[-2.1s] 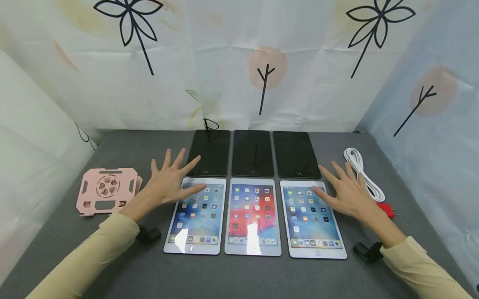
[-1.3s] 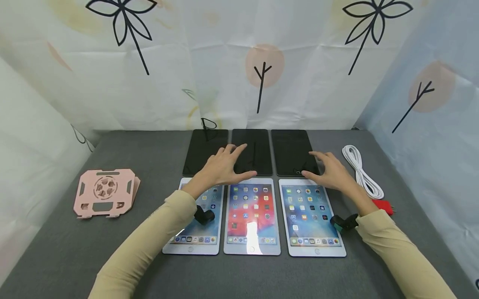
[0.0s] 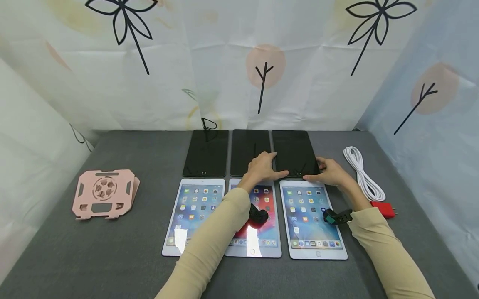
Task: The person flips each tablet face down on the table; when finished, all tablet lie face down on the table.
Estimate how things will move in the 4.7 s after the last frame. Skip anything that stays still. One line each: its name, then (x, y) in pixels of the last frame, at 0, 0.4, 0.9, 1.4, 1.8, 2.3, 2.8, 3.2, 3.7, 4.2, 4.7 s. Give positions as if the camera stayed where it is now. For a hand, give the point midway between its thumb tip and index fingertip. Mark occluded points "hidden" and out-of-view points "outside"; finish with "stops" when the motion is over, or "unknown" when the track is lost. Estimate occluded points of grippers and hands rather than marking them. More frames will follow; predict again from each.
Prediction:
dark gray tablet: (295, 154) (295, 154) (295, 152) (296, 151) (300, 148) (304, 145) (304, 142) (300, 141) (296, 140) (289, 141) (284, 142)
left hand: (282, 162) (281, 164) (281, 165) (284, 164) (287, 166) (292, 165) (296, 165) (292, 152) (297, 138) (289, 138) (281, 141)
right hand: (311, 167) (312, 167) (310, 165) (314, 161) (316, 158) (316, 153) (313, 148) (307, 147) (299, 148) (291, 164) (290, 168)

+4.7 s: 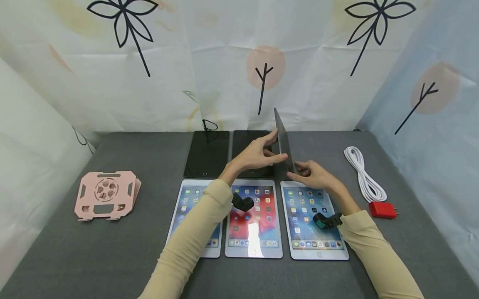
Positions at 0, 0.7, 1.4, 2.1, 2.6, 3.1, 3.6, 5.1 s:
dark gray tablet: (284, 142) (287, 147) (294, 151) stops
left hand: (281, 141) (278, 150) (280, 160) (282, 163) (283, 169) (281, 164) (279, 163) (234, 164)
right hand: (291, 169) (298, 168) (309, 168) (311, 167) (311, 167) (312, 167) (300, 164) (268, 165)

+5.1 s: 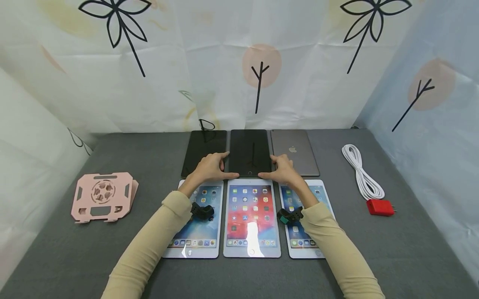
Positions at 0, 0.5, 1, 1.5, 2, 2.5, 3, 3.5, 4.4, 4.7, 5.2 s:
dark gray tablet: (250, 153) (250, 153) (250, 154) (251, 151) (261, 147) (265, 146) (271, 143) (274, 142) (271, 142) (269, 142) (264, 141)
left hand: (232, 164) (233, 163) (234, 163) (237, 163) (246, 162) (253, 162) (262, 162) (269, 163) (263, 144) stops
right hand: (265, 164) (265, 165) (266, 165) (267, 161) (273, 155) (277, 152) (281, 148) (281, 146) (275, 145) (272, 146) (265, 157)

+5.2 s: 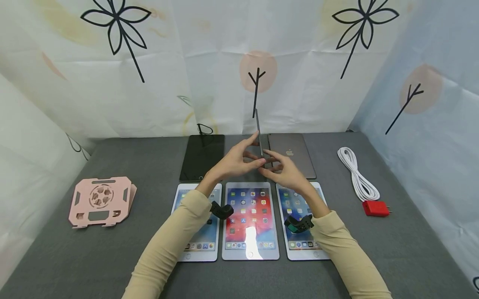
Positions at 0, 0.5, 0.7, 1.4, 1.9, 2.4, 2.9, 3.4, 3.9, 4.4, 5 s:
dark gray tablet: (261, 145) (256, 145) (253, 145) (249, 150) (247, 153) stops
left hand: (260, 146) (250, 148) (246, 150) (236, 154) (229, 161) (229, 166) (231, 167) (231, 177) (231, 177) (229, 167) (199, 164)
right hand: (262, 160) (263, 168) (262, 171) (262, 172) (263, 172) (264, 172) (264, 172) (264, 171) (264, 172) (257, 172) (230, 168)

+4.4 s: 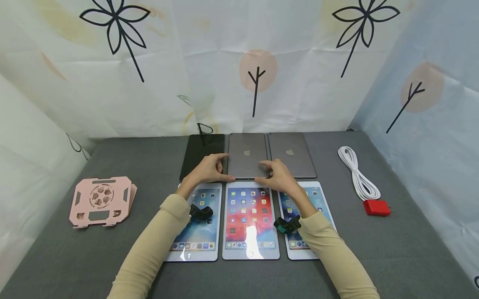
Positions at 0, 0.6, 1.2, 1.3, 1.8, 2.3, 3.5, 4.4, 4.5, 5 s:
dark gray tablet: (203, 156) (203, 156) (203, 156) (203, 156) (203, 157) (203, 157) (218, 150) (226, 146) (226, 146) (222, 145)
left hand: (229, 166) (199, 164) (185, 168) (187, 169) (187, 169) (187, 168) (207, 166) (218, 165) (220, 164) (219, 160)
right hand: (257, 172) (230, 167) (218, 172) (218, 173) (217, 172) (219, 172) (226, 154) (227, 150) (226, 149) (219, 150)

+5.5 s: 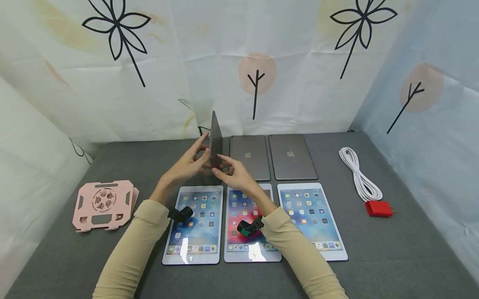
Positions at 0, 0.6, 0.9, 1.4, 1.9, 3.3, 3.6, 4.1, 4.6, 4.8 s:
dark gray tablet: (216, 146) (210, 147) (205, 152) (202, 156) (206, 156) stops
left hand: (208, 142) (202, 149) (197, 154) (187, 163) (188, 163) (190, 171) (190, 171) (190, 171) (213, 176) (230, 182)
right hand: (214, 163) (215, 174) (216, 177) (217, 178) (220, 179) (220, 174) (220, 174) (218, 174) (239, 184) (257, 185)

